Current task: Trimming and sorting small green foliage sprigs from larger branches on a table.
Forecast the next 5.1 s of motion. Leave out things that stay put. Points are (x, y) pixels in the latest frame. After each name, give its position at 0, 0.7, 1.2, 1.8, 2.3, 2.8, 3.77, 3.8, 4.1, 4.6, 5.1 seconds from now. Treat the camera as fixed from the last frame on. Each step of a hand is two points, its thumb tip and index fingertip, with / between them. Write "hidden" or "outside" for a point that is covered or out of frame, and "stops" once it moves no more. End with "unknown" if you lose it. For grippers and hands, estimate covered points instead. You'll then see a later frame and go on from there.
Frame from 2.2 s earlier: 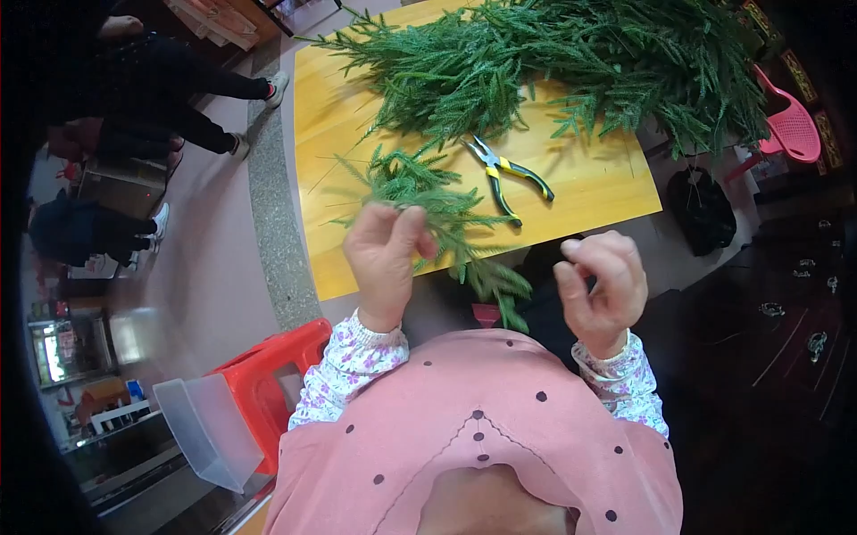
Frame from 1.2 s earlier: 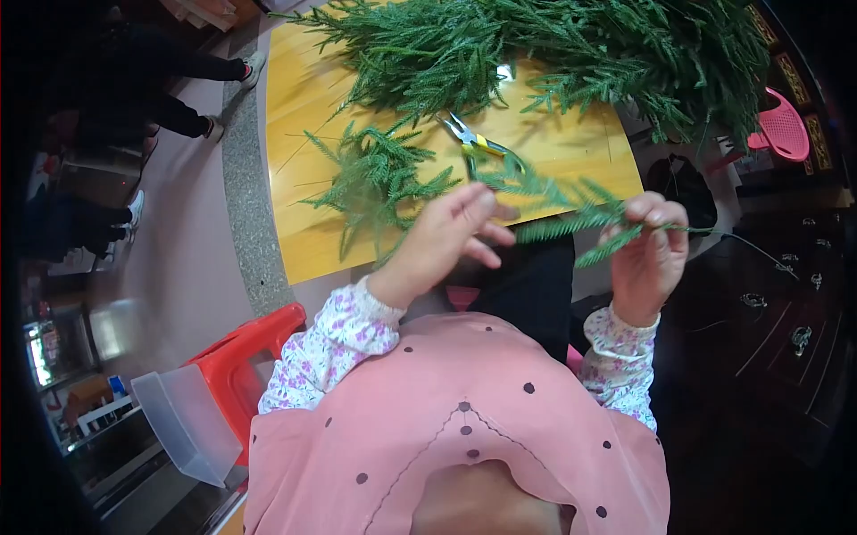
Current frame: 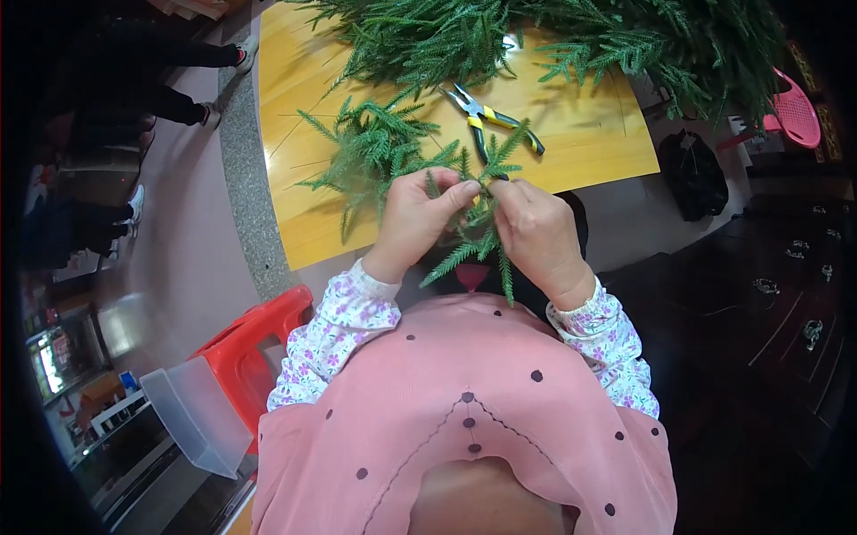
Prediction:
green foliage sprig: (479, 221) (470, 234) (482, 245) (483, 248) (499, 251) (473, 239) (478, 245) (476, 246) (475, 267) (483, 254) (424, 162)
left hand: (473, 191)/(465, 192) (471, 195)/(465, 198) (477, 208)/(470, 207) (475, 195)/(473, 226) (491, 217)/(467, 227) (472, 200)/(465, 221) (483, 206)/(464, 214) (480, 206)/(460, 213) (483, 237)/(465, 237) (483, 197)/(482, 228) (420, 217)/(415, 183)
right hand: (500, 202)/(496, 190) (486, 202)/(481, 184) (491, 223)/(507, 210) (503, 219)/(503, 214) (490, 212)/(489, 222) (488, 216)/(482, 198) (498, 215)/(498, 197) (495, 221)/(498, 201) (486, 251)/(493, 220) (508, 217)/(506, 205) (450, 129)/(446, 117)

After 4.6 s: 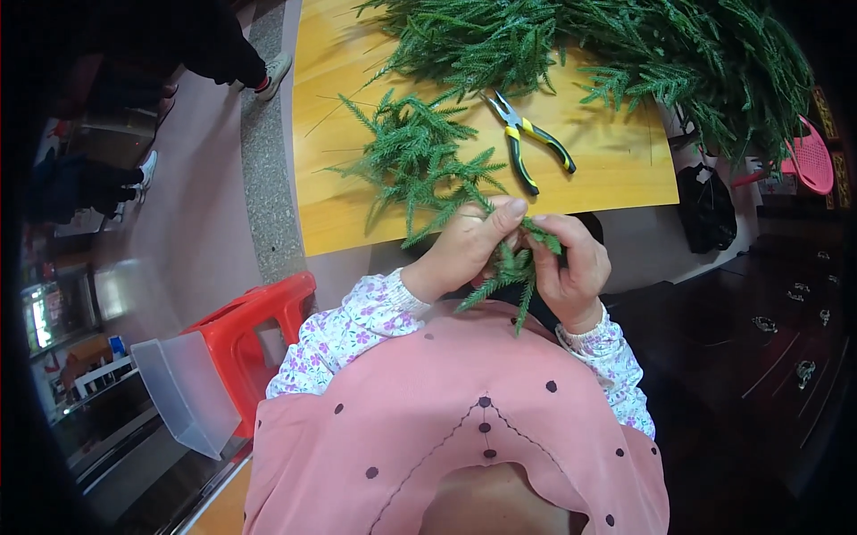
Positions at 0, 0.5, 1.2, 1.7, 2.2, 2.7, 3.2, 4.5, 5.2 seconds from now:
green foliage sprig: (516, 263) (461, 164) (471, 151) (471, 151) hidden hidden hidden hidden hidden
green foliage sprig: hidden hidden (445, 30) (589, 49) (514, 107) (491, 125) (500, 144) (502, 185) (493, 247)
left hand: (517, 207)/(511, 237) (447, 219)/(449, 183) (444, 199)/(449, 145) (483, 205)/(496, 181) (516, 128)/(535, 138) (497, 132)/(510, 133) (499, 131)/(513, 132) (476, 179)/(480, 157) (495, 213)/(481, 239)
right hand: (538, 230)/(540, 218) (487, 135)/(485, 123) (499, 45)/(494, 34) (616, 130)/(618, 120) (523, 295)/(516, 270) (540, 276)/(527, 251) (540, 242)/(534, 230) (525, 184)/(511, 183) (516, 240)/(517, 229)

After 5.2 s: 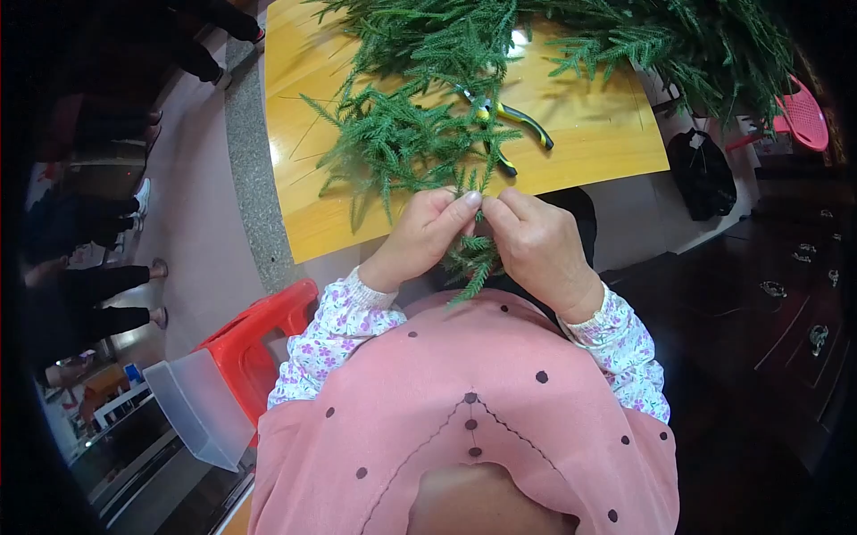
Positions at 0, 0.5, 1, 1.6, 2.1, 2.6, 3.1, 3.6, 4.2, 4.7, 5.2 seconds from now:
green foliage sprig: (474, 234) (481, 232) (485, 266) (492, 246) (501, 259) (513, 235) (506, 235) (501, 209) (472, 245) (446, 243) (450, 250)
left hand: (472, 199)/(463, 227) (479, 197)/(470, 235) (494, 229)/(465, 233) (497, 210)/(480, 240) (506, 209)/(486, 239) (510, 222)/(492, 216) (496, 210)/(500, 198) (475, 195)/(491, 182) (453, 234)/(472, 231) (434, 212)/(441, 212) (457, 234)/(446, 223)
right hand: (497, 224)/(496, 213) (502, 213)/(492, 194) (505, 245)/(510, 226) (506, 243)/(506, 232) (513, 231)/(518, 225) (524, 196)/(526, 190) (511, 212)/(503, 207) (509, 216)/(516, 200) (492, 227)/(488, 208) (477, 243)/(486, 233) (467, 236)/(461, 229)

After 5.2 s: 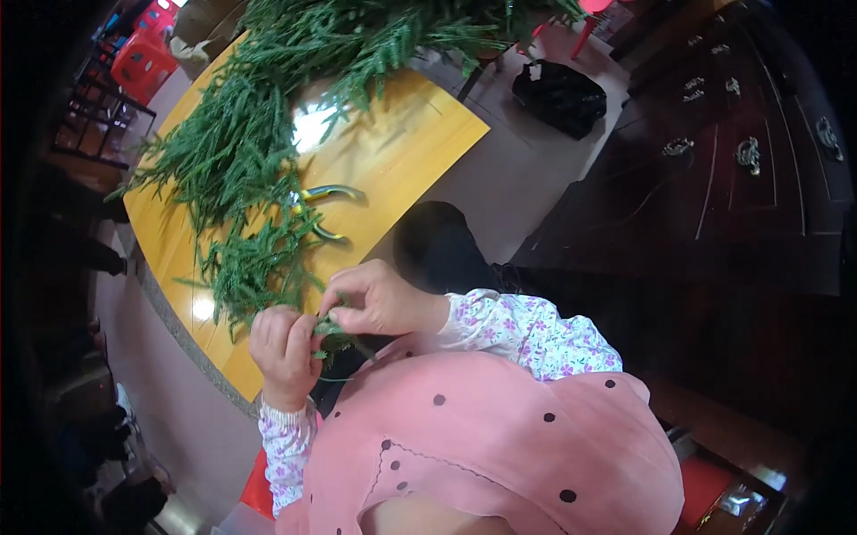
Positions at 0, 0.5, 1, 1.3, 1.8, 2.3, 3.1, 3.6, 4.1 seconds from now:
green foliage sprig: (329, 334) (341, 311) (336, 288) (305, 240) (297, 270) (316, 291) (338, 311) (310, 314) (313, 289)
yellow and black pliers: (303, 202) (303, 202) (313, 189) (354, 183) (432, 182) (329, 258) (331, 247) (334, 293) (314, 306)
left hand: (324, 321)/(312, 317) (316, 319)/(308, 287) (316, 292)/(309, 267) (287, 248)/(272, 231) (294, 299)/(268, 254) (327, 291)/(296, 270) (339, 319)/(331, 317) (304, 299)/(311, 300) (300, 289)/(317, 297)
right hand: (338, 315)/(331, 312) (340, 275)/(335, 264) (343, 212)/(343, 194) (383, 202)/(380, 186) (443, 226)/(435, 221) (337, 300)/(334, 283) (353, 266)/(346, 279) (376, 297)/(381, 320) (358, 317)/(353, 292)

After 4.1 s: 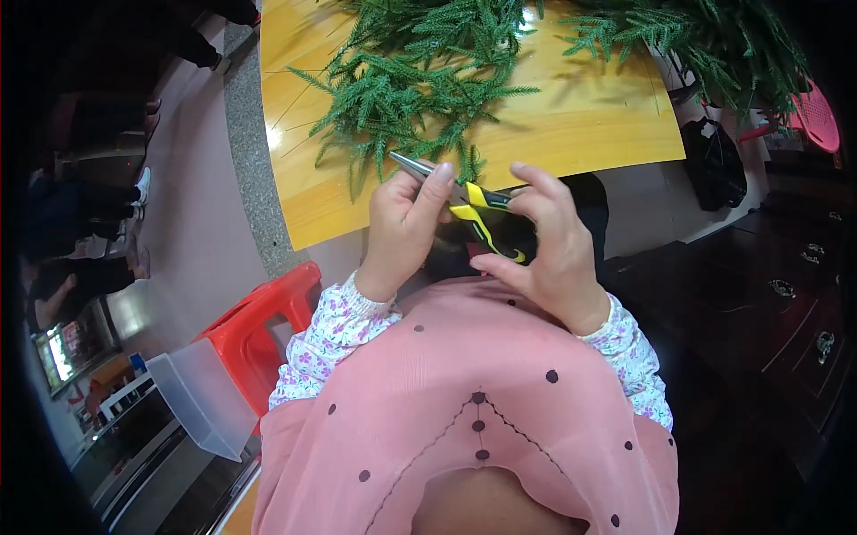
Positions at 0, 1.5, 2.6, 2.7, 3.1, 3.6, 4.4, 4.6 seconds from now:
green foliage sprig: (462, 181) (451, 173) (565, 115) (560, 112) (543, 103) (524, 93) (438, 122) (411, 123)
yellow and black pliers: (466, 199) (508, 217) (599, 153) (611, 136) (586, 130) (565, 112) (580, 107) (577, 77)
left hand: (451, 171)/(457, 190) (444, 192)/(437, 180) (577, 145)/(571, 132) (591, 131)/(582, 122) (564, 133)/(555, 130) (546, 99)/(539, 92) (422, 103)/(416, 84) (389, 100)/(386, 85)
right hand: (493, 237)/(510, 211) (513, 266)/(529, 252) (598, 188)/(603, 157) (608, 172)/(614, 143) (565, 165)/(572, 137) (555, 136)/(562, 114) (577, 131)/(557, 106) (567, 98)/(570, 72)

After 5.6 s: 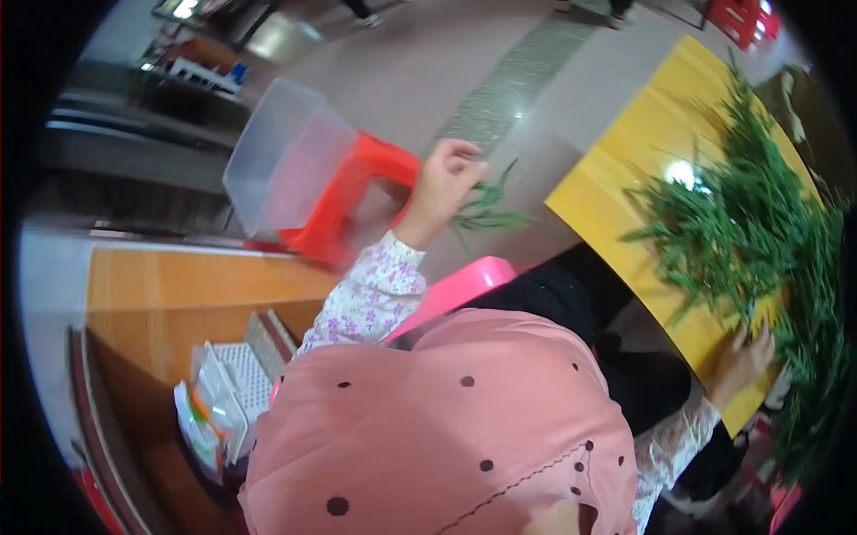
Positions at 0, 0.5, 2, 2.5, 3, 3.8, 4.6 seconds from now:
green foliage sprig: (485, 207) hidden hidden (659, 374) (629, 336) (628, 300) (643, 311)
clear plastic bin: (284, 160) (281, 161) (724, 481) (693, 432) (653, 413) hidden hidden
left hand: (474, 160)/(468, 154) (280, 184)/(275, 178) (721, 384)/(732, 402) (665, 366)/(685, 356) (659, 283)/(655, 284) (646, 260)/(652, 243) (657, 293)/(672, 277)
right hand: (748, 324)/(766, 317) (752, 343)/(764, 338) (664, 472)/(672, 459) (649, 440)/(647, 431) (622, 408)/(619, 409) (736, 428)/(741, 427) (715, 340)/(724, 336)

